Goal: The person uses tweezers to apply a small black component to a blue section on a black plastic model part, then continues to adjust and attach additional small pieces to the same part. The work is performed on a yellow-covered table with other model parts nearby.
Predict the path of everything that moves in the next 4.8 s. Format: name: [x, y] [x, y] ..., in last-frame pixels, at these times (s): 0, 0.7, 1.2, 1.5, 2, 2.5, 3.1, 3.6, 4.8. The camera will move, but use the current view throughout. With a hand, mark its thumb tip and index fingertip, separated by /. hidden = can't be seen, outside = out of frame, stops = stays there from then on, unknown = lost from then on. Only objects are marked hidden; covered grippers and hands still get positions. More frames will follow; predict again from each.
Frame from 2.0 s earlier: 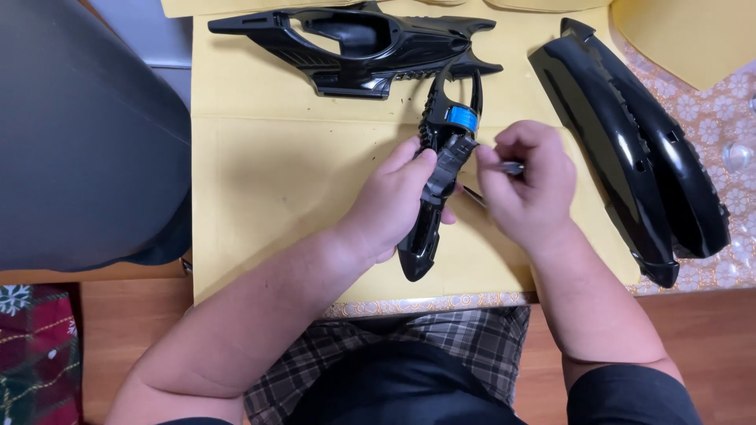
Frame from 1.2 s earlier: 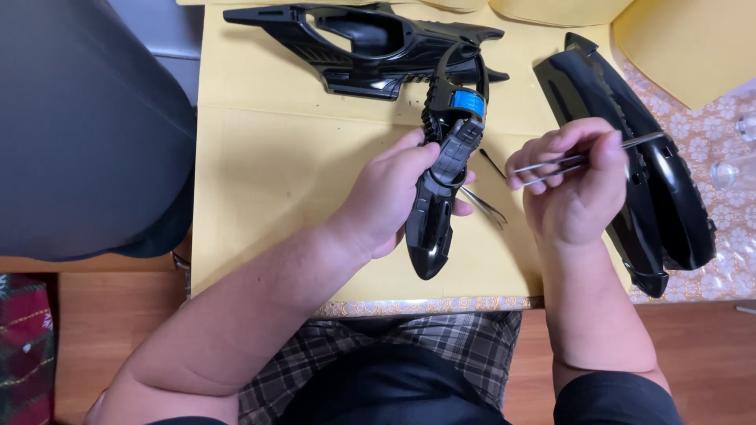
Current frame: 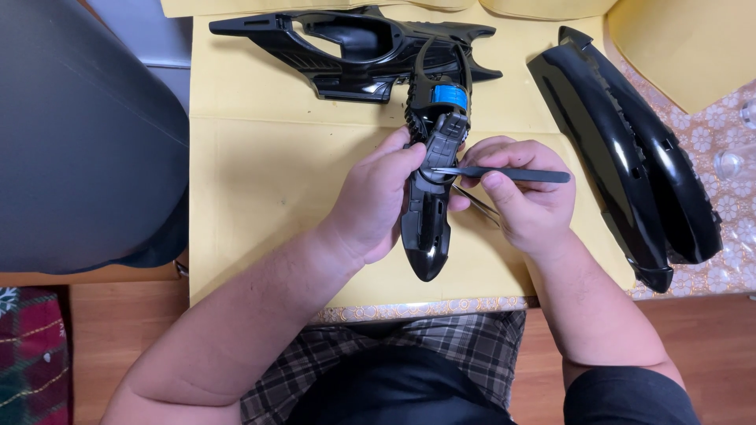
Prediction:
black pronged model part with blue band: [435, 165] [435, 164] [435, 165] [441, 164] [446, 161] [447, 163] [446, 163] [449, 162] [454, 158]
black tweezers: [502, 174] [504, 172] [506, 172] [515, 175] [507, 186] [505, 185] [503, 190] [506, 193] [645, 160]
left hand: [429, 146]/[448, 143] [426, 146]/[436, 122] [429, 151]/[449, 131] [434, 153]/[453, 118] [435, 155]/[461, 127] [433, 158]/[458, 120] [435, 160]/[459, 123] [433, 158]/[459, 123] [435, 165]/[461, 116]
right hand: [488, 176]/[485, 168] [486, 172]/[487, 166] [491, 172]/[489, 164] [503, 175]/[497, 167] [489, 190]/[488, 178] [489, 190]/[487, 179] [485, 192]/[485, 183] [486, 195]/[485, 187] [632, 143]/[602, 154]

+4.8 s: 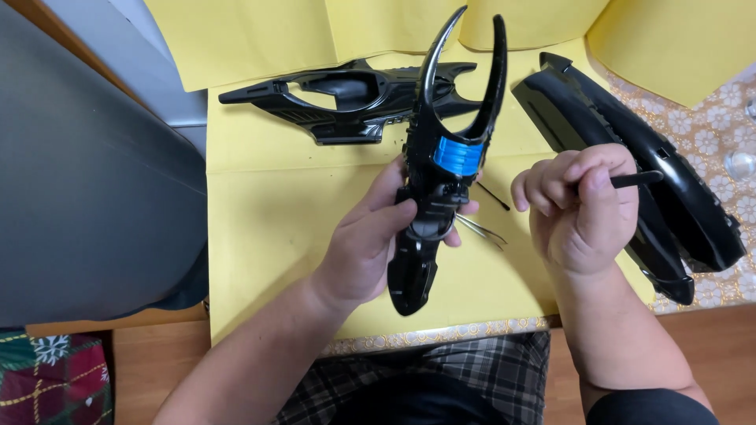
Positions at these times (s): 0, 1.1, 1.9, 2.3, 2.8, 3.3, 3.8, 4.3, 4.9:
black pronged model part with blue band: [435, 195] [416, 195] [427, 214] stops
black tweezers: [614, 182] [555, 185] [499, 207] [496, 208] [497, 208] [498, 207] [497, 207] [506, 207] [504, 206]
left hand: [415, 204]/[439, 154] [404, 179]/[423, 161] [419, 197]/[444, 176] [419, 196]/[450, 181] stops
right hand: [598, 167]/[574, 179] [585, 164]/[530, 173] [488, 213]/[487, 194] [481, 213]/[484, 194] [480, 213]/[484, 194] [483, 213]/[485, 192] [482, 212]/[484, 192] [495, 207]/[489, 197] [491, 206]/[487, 197]

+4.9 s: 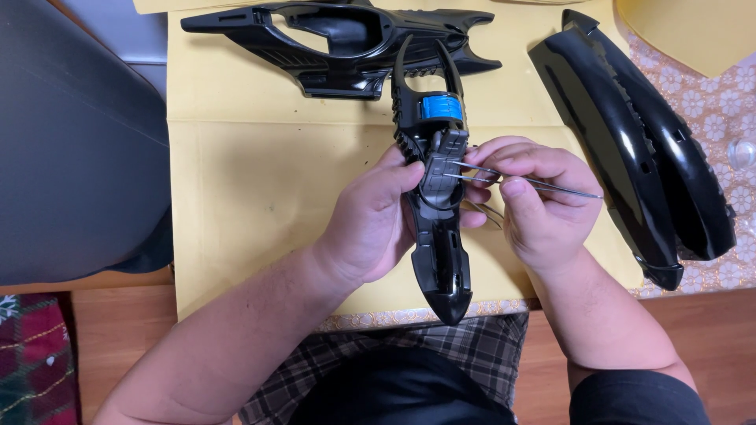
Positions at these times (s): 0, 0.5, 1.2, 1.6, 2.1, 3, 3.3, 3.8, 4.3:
black pronged model part with blue band: [437, 187] [438, 186] [436, 187] [447, 190] [450, 190] [445, 189] [444, 189] [444, 187] [419, 160]
black tweezers: [523, 182] [524, 181] [522, 182] [574, 127] [545, 127] [526, 211] [530, 211] [525, 213] [507, 138]
left hand: [428, 165]/[461, 149] [428, 167]/[460, 148] [427, 167]/[460, 150] [444, 178]/[459, 153] [446, 180]/[465, 149] [441, 179]/[452, 140] [439, 177]/[454, 146] [440, 176]/[453, 146] [408, 144]/[433, 139]
right hand: [509, 181]/[504, 170] [510, 182]/[505, 168] [508, 181]/[503, 170] [504, 166]/[541, 149] [474, 170]/[519, 143] [468, 211]/[478, 203] [470, 207]/[485, 206] [468, 216]/[481, 204] [499, 163]/[496, 156]

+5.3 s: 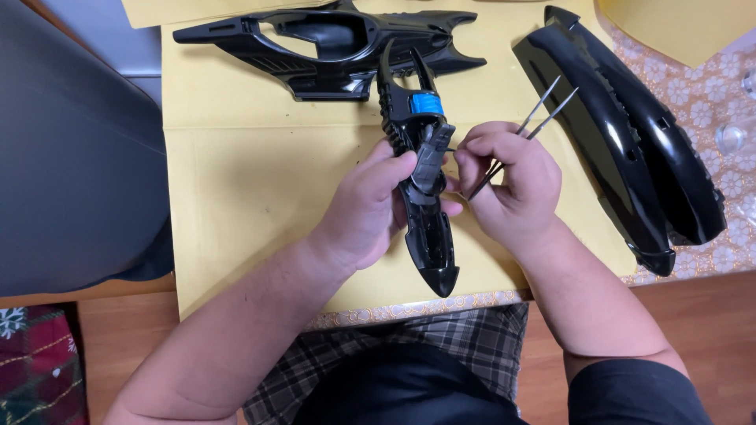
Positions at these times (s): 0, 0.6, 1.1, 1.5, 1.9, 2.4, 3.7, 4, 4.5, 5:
black tweezers: [519, 141] [512, 149] [526, 141] [529, 142] [527, 142] [515, 146] [576, 117] [565, 116] [519, 158] [487, 159]
black cotton swab: [456, 151] [458, 152] [460, 153] [462, 154] [462, 153] hidden [520, 131] [509, 143] [443, 167] hidden
left hand: [421, 154]/[439, 150] [420, 158]/[436, 154] [415, 156]/[431, 156] [416, 157]/[433, 154] [413, 156]/[429, 157] [419, 161]/[440, 158] [412, 145]/[446, 148] [414, 143]/[442, 144] [424, 147]/[439, 157] [430, 153]/[428, 162]
right hand: [467, 149]/[476, 151] [460, 157]/[474, 163] [473, 153]/[484, 162] [472, 153]/[486, 171] [472, 152]/[489, 165] [462, 166]/[479, 170] [527, 132]/[564, 124] [507, 140]/[552, 115] [457, 169]/[458, 164] [450, 166]/[447, 163]

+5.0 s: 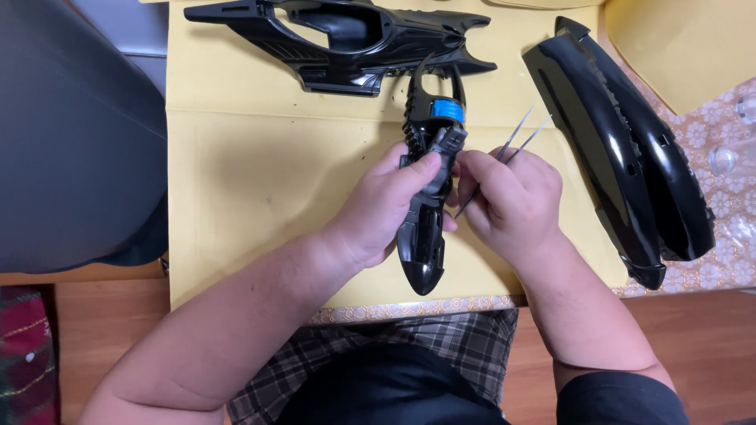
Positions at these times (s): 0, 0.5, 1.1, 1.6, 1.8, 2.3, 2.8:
black pronged model part with blue band: [430, 176] [425, 174] [424, 173] [426, 177] [428, 179] [428, 180] [453, 199]
black tweezers: [496, 163] [494, 164] [500, 172] [492, 169] [495, 168] [522, 153] [571, 154]
black cotton swab: hidden hidden [456, 157] [462, 154] [465, 152] [470, 149] [526, 137]
left hand: [441, 153]/[437, 162] [436, 152]/[434, 158] [433, 151]/[434, 156] [434, 157]/[436, 160] [438, 158]/[437, 165] [441, 156]/[443, 161] [443, 178]/[482, 163]
right hand: [458, 168]/[456, 164] [458, 165]/[455, 161] [462, 168]/[457, 168] [455, 167]/[451, 163] [458, 167]/[458, 169] [480, 157]/[477, 150] [533, 152]/[535, 141]

